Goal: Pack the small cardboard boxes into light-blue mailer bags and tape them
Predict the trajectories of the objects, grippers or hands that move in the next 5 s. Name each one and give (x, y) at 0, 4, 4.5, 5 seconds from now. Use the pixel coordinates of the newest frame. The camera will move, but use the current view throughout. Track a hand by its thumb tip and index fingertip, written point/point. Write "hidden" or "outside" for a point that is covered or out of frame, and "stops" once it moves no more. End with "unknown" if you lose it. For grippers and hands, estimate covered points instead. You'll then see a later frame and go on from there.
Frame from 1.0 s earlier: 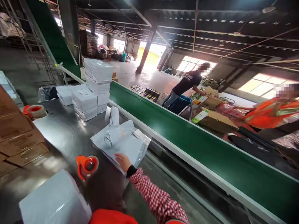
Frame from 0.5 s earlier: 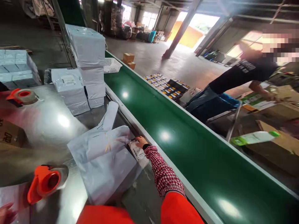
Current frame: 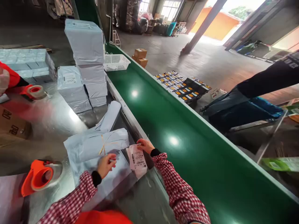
orange tape dispenser: (42, 177) (42, 177) (41, 172) (6, 195)
left hand: (116, 161)/(116, 156) outside outside outside
right hand: (138, 147)/(137, 144) (48, 95)/(56, 100) (30, 191)/(39, 172) outside/(15, 183)

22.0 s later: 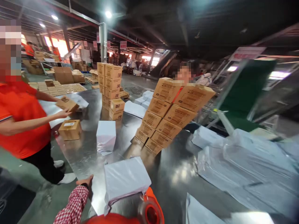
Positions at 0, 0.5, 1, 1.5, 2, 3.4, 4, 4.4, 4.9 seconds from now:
box in light-blue mailer bag: (106, 136) (106, 136) (106, 136) (106, 136) (106, 136) (106, 136) (106, 136) (107, 128) (104, 123)

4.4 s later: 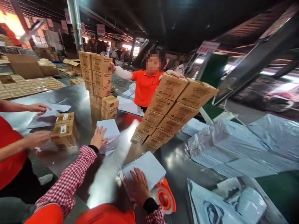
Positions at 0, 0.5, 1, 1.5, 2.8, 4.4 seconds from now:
box in light-blue mailer bag: (108, 136) (103, 130) (104, 131) (106, 132) (105, 133) (110, 140)
left hand: (107, 141)/(106, 130) (100, 136)/(99, 123) (96, 137)/(100, 127) (101, 139)/(102, 128) (102, 138)/(103, 129) (128, 160)/(129, 154)
right hand: (132, 186)/(130, 173) (132, 186)/(131, 172) (135, 189)/(131, 172) (134, 191)/(131, 172) (132, 191)/(130, 172) (168, 202)/(177, 198)

